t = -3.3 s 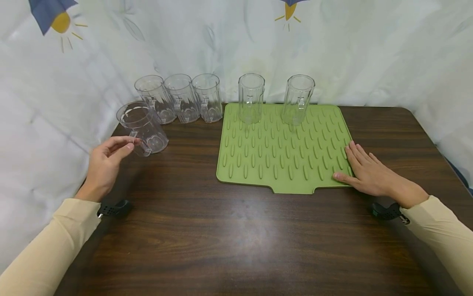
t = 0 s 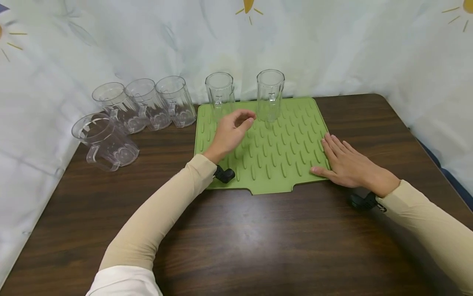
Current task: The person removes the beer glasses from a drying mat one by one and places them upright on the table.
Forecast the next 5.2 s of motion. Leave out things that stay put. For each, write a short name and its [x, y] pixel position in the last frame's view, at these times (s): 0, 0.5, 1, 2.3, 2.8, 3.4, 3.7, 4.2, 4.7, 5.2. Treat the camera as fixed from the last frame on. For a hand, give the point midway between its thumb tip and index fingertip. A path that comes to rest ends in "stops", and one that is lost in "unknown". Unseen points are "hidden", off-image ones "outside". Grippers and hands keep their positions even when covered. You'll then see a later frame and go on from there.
clear beer mug with handle: [269, 95] [269, 95] [269, 95] [269, 95] [266, 96] [267, 102] [267, 107] [269, 111] [266, 114] [265, 114]
left hand: [247, 116] [256, 112] [263, 108] [264, 110] [261, 111] [260, 117] [259, 122] [257, 130] [251, 135] [247, 137]

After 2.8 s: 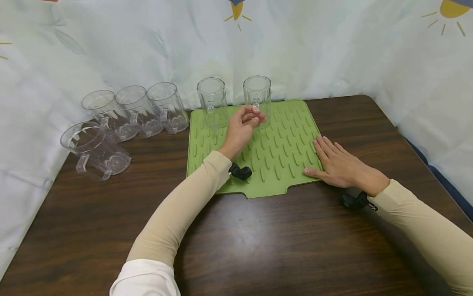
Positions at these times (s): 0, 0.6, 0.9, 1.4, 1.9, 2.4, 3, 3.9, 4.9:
clear beer mug with handle: [257, 100] [258, 106] [259, 111] [260, 115] [257, 118] [256, 118] [253, 119] [246, 121] [238, 127]
left hand: [253, 115] [252, 121] [252, 126] [250, 134] [244, 139] [240, 141] [235, 140] [225, 146] [230, 147]

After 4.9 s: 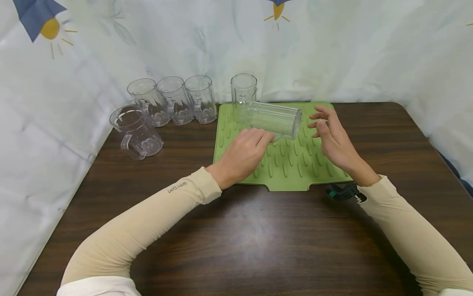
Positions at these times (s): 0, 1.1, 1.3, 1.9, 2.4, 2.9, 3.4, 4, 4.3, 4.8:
clear beer mug with handle: [271, 120] [267, 126] [268, 126] [268, 127] [267, 127] [267, 128] [269, 130] [278, 121] [281, 120] [281, 114]
left hand: [260, 139] [263, 146] [263, 147] [263, 149] [262, 150] [262, 152] [267, 153] [256, 134] [245, 129] [241, 129]
right hand: [311, 112] [297, 114] [295, 115] [288, 120] [282, 124] [283, 125] [285, 126] [295, 118] [298, 116] [300, 112]

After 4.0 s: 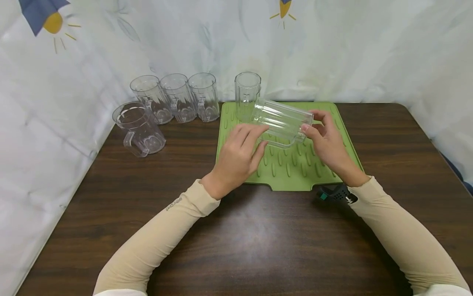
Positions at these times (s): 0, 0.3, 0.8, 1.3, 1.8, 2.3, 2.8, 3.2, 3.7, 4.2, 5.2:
clear beer mug with handle: [282, 121] [285, 119] [286, 114] [283, 110] [279, 109] [277, 110] [275, 110] [272, 108] [268, 105] [262, 104] [243, 99]
left hand: [260, 133] [250, 128] [245, 128] [249, 126] [255, 128] [256, 128] [255, 124] [251, 122] [247, 122] [241, 120] [224, 117]
right hand: [300, 118] [303, 116] [305, 112] [302, 110] [299, 109] [296, 110] [294, 110] [291, 110] [288, 107] [296, 103] [327, 120]

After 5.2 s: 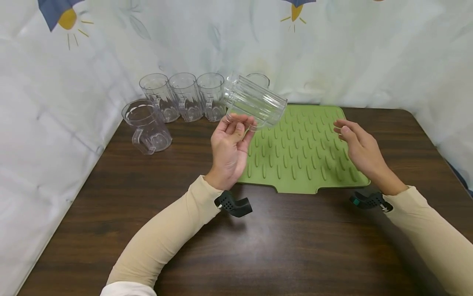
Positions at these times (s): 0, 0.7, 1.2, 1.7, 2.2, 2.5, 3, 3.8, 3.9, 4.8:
clear beer mug with handle: [253, 100] [237, 102] [226, 108] [212, 117] [200, 122] [194, 124] [191, 124] [188, 123] stops
left hand: [234, 118] [216, 122] [204, 129] [194, 137] [184, 142] [179, 145] [174, 146] [170, 147] stops
right hand: [335, 124] [340, 143] [340, 152] [339, 159] unknown

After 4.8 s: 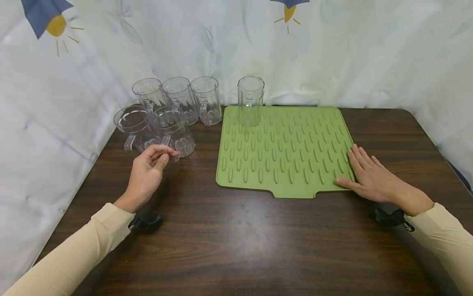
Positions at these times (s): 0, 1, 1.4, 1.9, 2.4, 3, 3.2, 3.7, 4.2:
left hand: [161, 153] [144, 151] [135, 143] [156, 126] [188, 120] [218, 117] [224, 116] [233, 113] [238, 111]

